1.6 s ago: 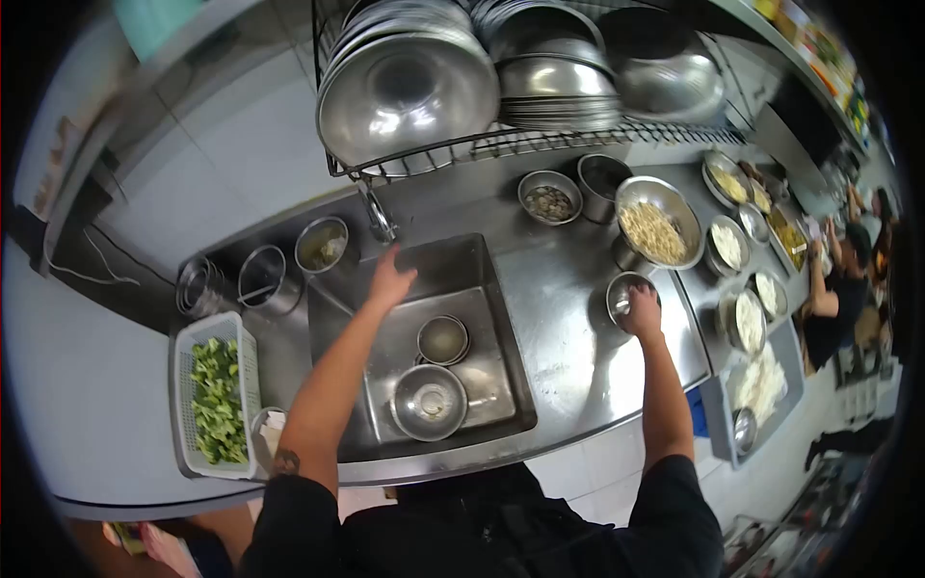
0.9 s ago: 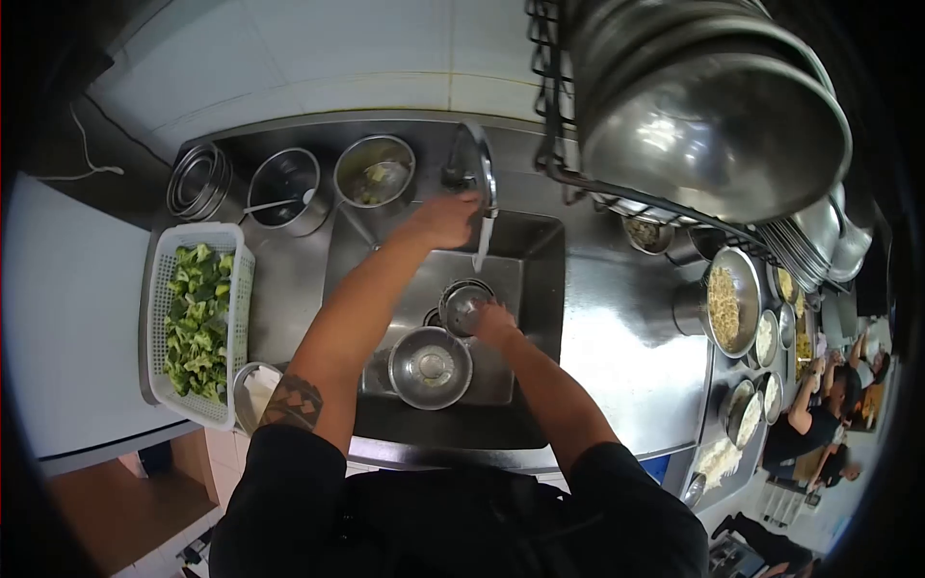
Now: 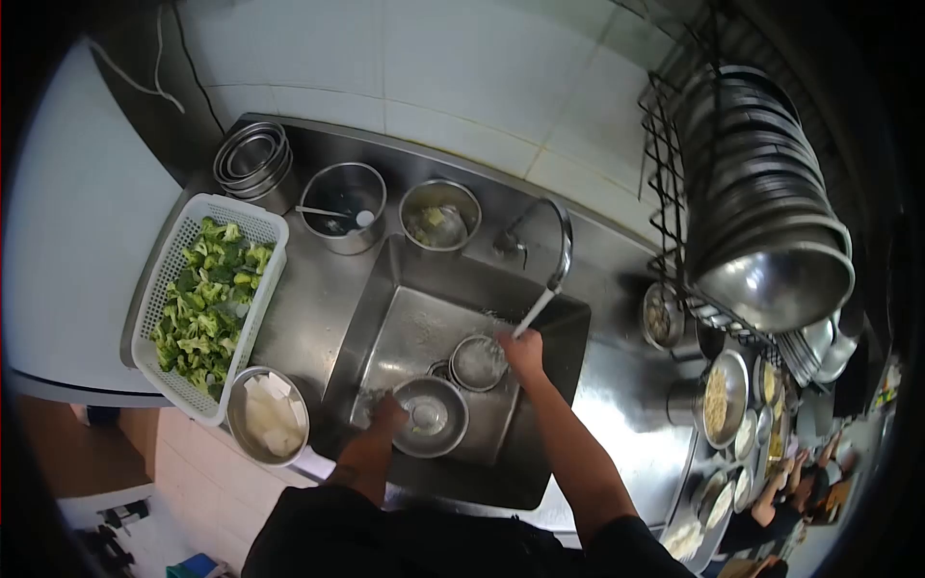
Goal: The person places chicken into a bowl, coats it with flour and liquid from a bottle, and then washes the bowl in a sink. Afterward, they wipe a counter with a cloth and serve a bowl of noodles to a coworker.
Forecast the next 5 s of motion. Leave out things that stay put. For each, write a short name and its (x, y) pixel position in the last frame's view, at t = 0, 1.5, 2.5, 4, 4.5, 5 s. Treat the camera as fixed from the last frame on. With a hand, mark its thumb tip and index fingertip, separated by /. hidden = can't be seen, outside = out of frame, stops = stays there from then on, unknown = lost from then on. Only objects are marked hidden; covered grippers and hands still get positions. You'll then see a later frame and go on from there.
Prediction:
large steel colander bowl: (428, 416) (444, 385) (512, 345) (496, 378) (501, 385) (528, 352)
green and blue sponge: (335, 221) (342, 179) (484, 377) (504, 334) (506, 339) (519, 334)
left hand: (403, 407)/(388, 389) (428, 391)/(428, 387) (492, 323)/(491, 326) (481, 337)/(490, 331) (488, 338)/(492, 335) (504, 322)/(494, 326)
right hand: (501, 330)/(507, 330) (352, 191)/(351, 175) (490, 373)/(490, 360) (511, 333)/(516, 306) (523, 343)/(523, 326) (516, 341)/(535, 327)

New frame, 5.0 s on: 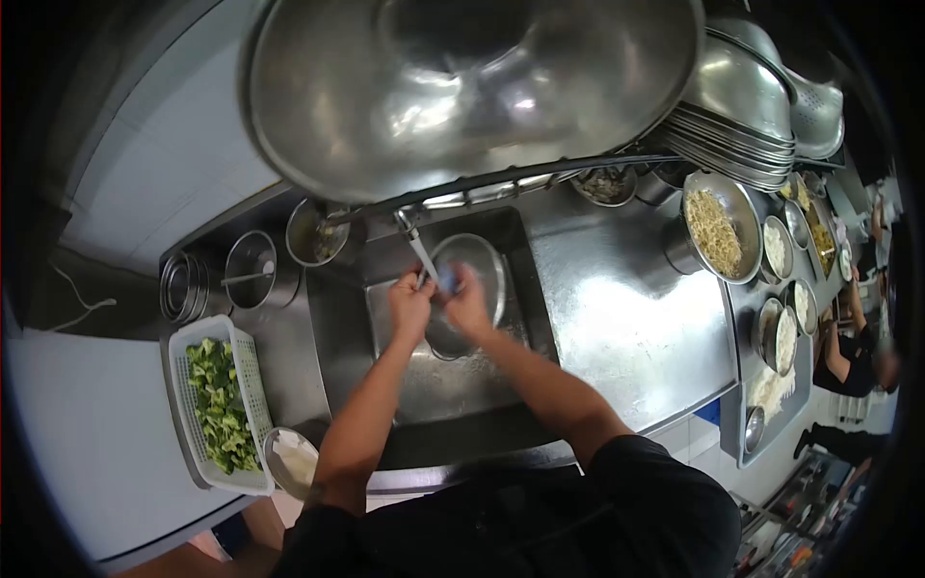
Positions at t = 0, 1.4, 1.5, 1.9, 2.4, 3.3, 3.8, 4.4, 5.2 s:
large steel colander bowl: (462, 293) (451, 303) (438, 294) (473, 326) (823, 387) (779, 11) stops
small steel bowl: (462, 315) (462, 315) (462, 315) (462, 315) (462, 315) (462, 315) (462, 317) (454, 317) (454, 276)
green and blue sponge: (448, 280) (471, 348) (473, 352) (513, 410) (514, 413) (520, 409) (536, 417) (523, 412) (459, 312)
left hand: (423, 280)/(413, 290) (426, 313)/(413, 314) (411, 314)/(396, 313) (433, 330)/(432, 322) (757, 504)/(744, 526) (530, 332)/(536, 325) (443, 284)/(435, 284) (452, 310)/(453, 300) (439, 265)/(439, 268)
right hand: (447, 290)/(454, 266) (462, 310)/(445, 315) (475, 320)/(462, 326) (516, 383)/(510, 388) (513, 397)/(514, 393) (521, 400)/(521, 399) (531, 392)/(527, 397) (523, 377)/(513, 386) (454, 298)/(452, 298)

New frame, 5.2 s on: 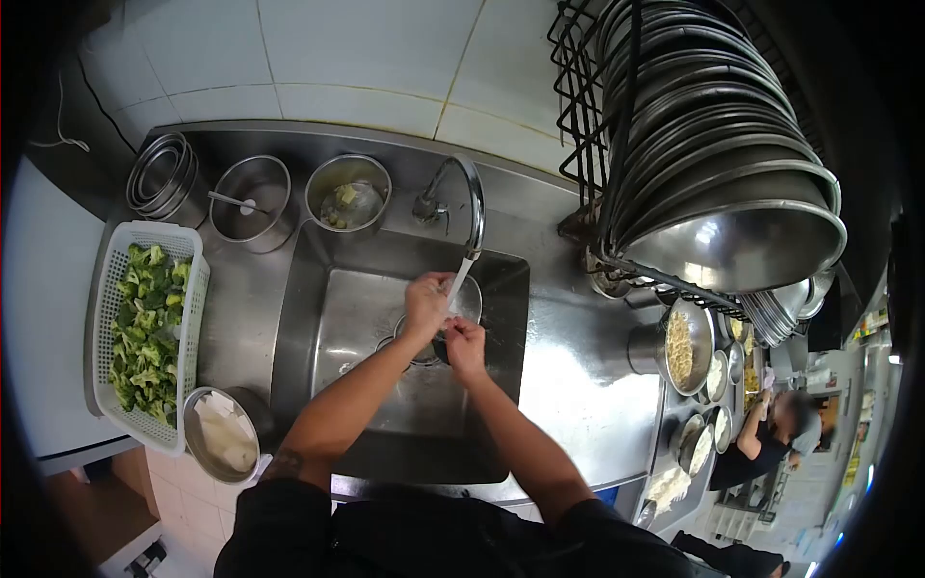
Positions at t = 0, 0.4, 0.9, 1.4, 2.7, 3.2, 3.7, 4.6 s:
small steel bowl: (455, 302) (444, 314) (436, 298) (428, 286) hidden hidden hidden hidden
small steel bowl: hidden hidden (426, 344) (426, 344) (426, 344) (426, 344) (428, 336) (431, 316)
green and blue sponge: (445, 337) (443, 332) (473, 307) (437, 344) hidden hidden hidden (471, 353)
left hand: (455, 288)/(453, 290) (442, 287)/(446, 281) (419, 290)/(427, 284) (422, 284)/(405, 282) (711, 434)/(731, 434) unknown
right hand: (446, 322)/(443, 321) (449, 328)/(443, 324) (476, 318)/(481, 298) (457, 309)/(439, 311) (467, 453)/(470, 444) unknown

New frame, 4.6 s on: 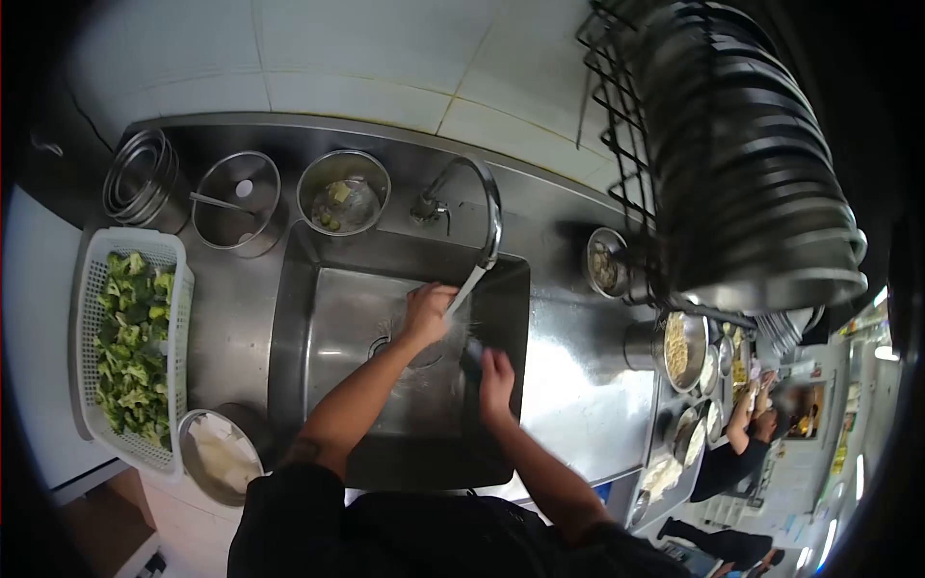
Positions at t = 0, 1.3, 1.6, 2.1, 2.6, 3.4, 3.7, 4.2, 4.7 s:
small steel bowl: (432, 321) (450, 315) (449, 337) (826, 433) hidden hidden hidden hidden hidden
small steel bowl: hidden hidden hidden (631, 473) (631, 473) (419, 338) (419, 337) (411, 329) hidden
green and blue sponge: (474, 357) hidden (445, 396) hidden hidden hidden hidden hidden hidden
left hand: (446, 305)/(451, 297) (438, 311)/(438, 309) (420, 329)/(421, 315) (798, 469)/(806, 486) (788, 404)/(803, 397) (395, 334)/(387, 323) (389, 326)/(388, 319) (396, 325)/(394, 328) unknown
right hand: (485, 352)/(481, 354) (459, 303)/(444, 303) (460, 368)/(451, 373) (473, 454)/(470, 450) (479, 456)/(475, 453) (470, 450)/(470, 439) stops

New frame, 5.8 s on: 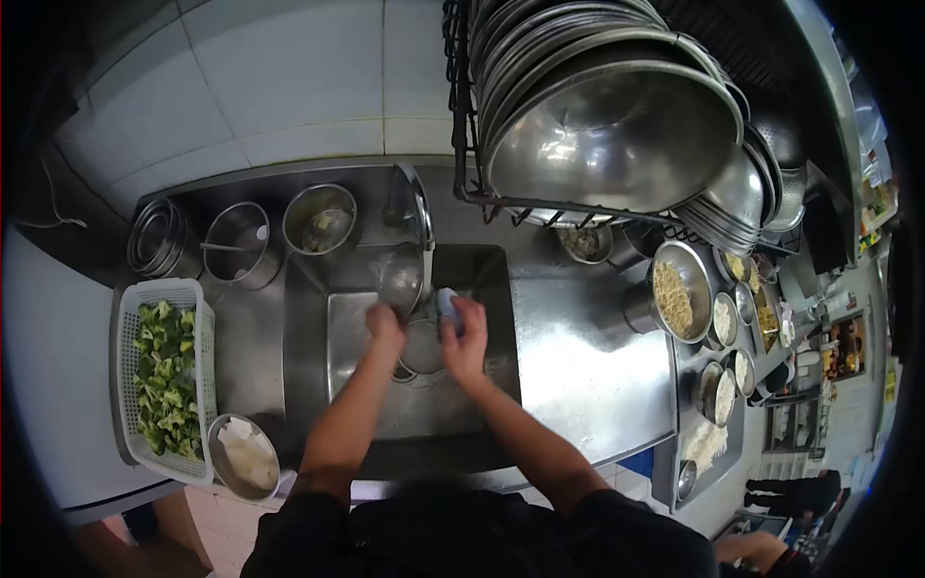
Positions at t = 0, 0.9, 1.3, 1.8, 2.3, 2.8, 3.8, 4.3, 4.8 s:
small steel bowl: (402, 282) (448, 330) (487, 321) (857, 268) hidden hidden hidden hidden hidden
small steel bowl: (422, 345) (422, 345) (420, 337) (463, 403) (458, 315) (443, 303) (430, 311) (413, 310) (435, 306)
green and blue sponge: (449, 308) (435, 388) (409, 368) (436, 390) (417, 336) (428, 341) (416, 314) (435, 303) (440, 352)
left hand: (393, 296)/(395, 292) (434, 319)/(439, 310) (462, 346)/(491, 343) (834, 236)/(858, 253) (575, 346)/(602, 344) (416, 281)/(412, 271) (413, 279)/(404, 297) (408, 306)/(418, 306) (428, 304)/(411, 302)
right hand: (440, 318)/(438, 305) (451, 362)/(444, 367) (423, 356)/(425, 357) (447, 402)/(456, 399) (461, 333)/(457, 336) (475, 329)/(469, 335) (434, 327)/(425, 315) (461, 316)/(471, 291) (456, 312)/(440, 310)

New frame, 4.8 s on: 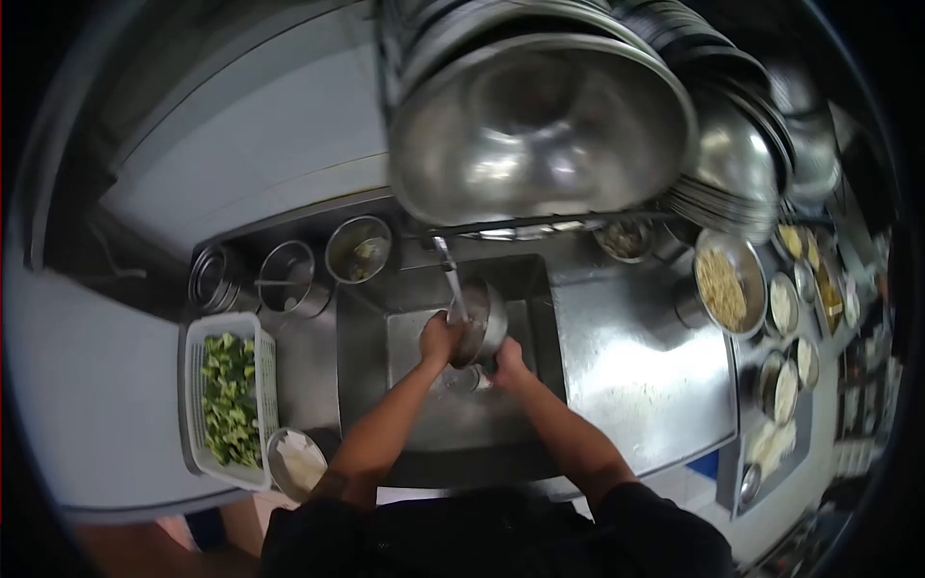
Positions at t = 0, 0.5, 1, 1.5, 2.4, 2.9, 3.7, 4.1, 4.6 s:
small steel bowl: (476, 321) (446, 366) (481, 327) (476, 316) (657, 321) hidden hidden hidden hidden
green and blue sponge: (490, 364) (376, 299) (293, 279) (293, 279) (293, 279) (293, 279) hidden hidden hidden
left hand: (467, 319)/(454, 319) (431, 372)/(430, 373) (458, 342)/(454, 345) (461, 317)/(452, 316) (489, 335)/(482, 339) (445, 458)/(444, 456) (419, 497)/(408, 486) (404, 538)/(387, 532) outside
right hand: (497, 325)/(481, 324) (385, 286)/(374, 290) (441, 292)/(448, 296) (489, 300)/(489, 292) (723, 393)/(746, 384) (496, 135)/(515, 7) (407, 344)/(406, 341) (368, 413)/(367, 411) (365, 507)/(364, 502)

